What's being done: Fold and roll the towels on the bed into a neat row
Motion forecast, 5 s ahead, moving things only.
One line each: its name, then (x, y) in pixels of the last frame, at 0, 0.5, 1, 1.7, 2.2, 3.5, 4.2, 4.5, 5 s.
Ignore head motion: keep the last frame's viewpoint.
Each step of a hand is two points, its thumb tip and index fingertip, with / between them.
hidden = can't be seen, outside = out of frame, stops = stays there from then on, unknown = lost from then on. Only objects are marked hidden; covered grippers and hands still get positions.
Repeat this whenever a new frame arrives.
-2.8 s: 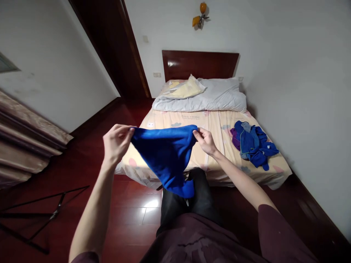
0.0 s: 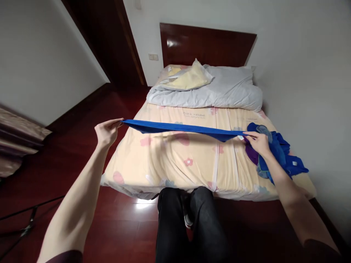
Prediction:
blue microfiber towel: (184, 129) (184, 153) (186, 159) stops
left hand: (122, 122)/(122, 119) (136, 166)/(139, 167) (132, 175)/(137, 176) (175, 162)/(176, 154) (176, 162)/(177, 154) (157, 147)/(154, 141) (157, 147)/(154, 141) (157, 147)/(154, 141) (154, 154)/(151, 148)
right hand: (246, 136)/(244, 134) (229, 168)/(226, 169) (237, 176)/(231, 177) (182, 162)/(180, 155) (222, 162)/(224, 156) (222, 163)/(223, 155) (181, 153)/(180, 147) (217, 149)/(219, 143) (220, 150)/(222, 144)

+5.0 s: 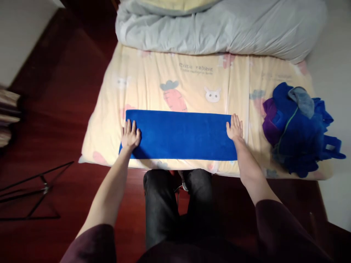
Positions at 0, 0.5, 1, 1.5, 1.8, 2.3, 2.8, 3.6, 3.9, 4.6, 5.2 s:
blue microfiber towel: (180, 135) (180, 135) (180, 135) (180, 135) (180, 135) (182, 137) (184, 137) (188, 156) (204, 200) (201, 214) (199, 121)
left hand: (140, 130)/(135, 121) (141, 171)/(135, 161) (191, 190)/(191, 186) (187, 168)/(188, 164) (187, 161)/(189, 159) (185, 158)/(190, 155) (181, 164)/(184, 164) unknown
right hand: (228, 124)/(233, 116) (238, 160)/(237, 150) (242, 173)/(238, 163) (201, 135)/(197, 131) (188, 119)/(184, 114) (185, 112)/(186, 113) (186, 107)/(184, 105) (328, 87)/(306, 49) unknown

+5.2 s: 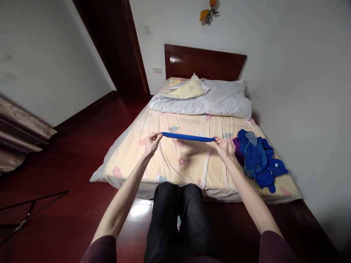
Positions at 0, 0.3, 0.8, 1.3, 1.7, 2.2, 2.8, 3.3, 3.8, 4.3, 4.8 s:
blue microfiber towel: (188, 137) (185, 155) (184, 160) stops
left hand: (163, 135)/(163, 135) (166, 167)/(164, 168) (165, 176)/(164, 178) (165, 177)/(163, 180) (166, 179)/(162, 183) (172, 147)/(167, 152) (178, 148)/(177, 144) (180, 160)/(180, 153) (178, 170)/(177, 161) (175, 183)/(175, 174) (165, 181)/(170, 176)
right hand: (211, 142)/(212, 138) (204, 172)/(204, 169) (202, 178)/(205, 179) (203, 178)/(207, 179) (203, 179)/(208, 179) (197, 151)/(200, 151) (189, 149)/(189, 145) (186, 159)/(187, 152) (188, 168)/(189, 161) (197, 181)/(196, 174) (201, 184)/(197, 177)

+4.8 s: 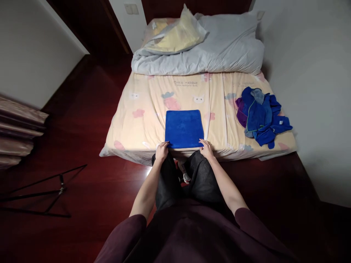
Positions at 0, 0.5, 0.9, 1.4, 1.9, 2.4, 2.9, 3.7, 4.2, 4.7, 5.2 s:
left hand: (166, 149)/(171, 144) (165, 146)/(169, 142) (164, 146)/(167, 143) (164, 142)/(166, 142) (165, 143)/(165, 142) (164, 143)/(165, 141) (171, 148)/(172, 142) (165, 149)/(170, 143) (164, 144)/(164, 140) (164, 143)/(165, 141) (166, 147)/(168, 141)
right hand: (202, 148)/(197, 142) (204, 145)/(199, 140) (202, 144)/(199, 141) (203, 140)/(202, 141) (202, 140)/(202, 142) (202, 139)/(202, 142) (198, 144)/(197, 142) (202, 146)/(198, 140) (201, 142)/(201, 139) stops

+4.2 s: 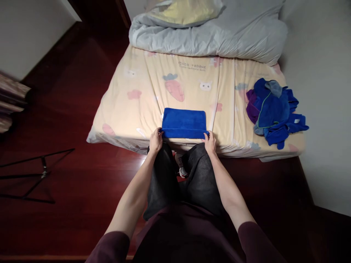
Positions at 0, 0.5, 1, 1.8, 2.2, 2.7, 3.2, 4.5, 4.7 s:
blue microfiber towel: (184, 123) (184, 126) (185, 125) (184, 124) (183, 128) (184, 129) (185, 130) (183, 132) (183, 134)

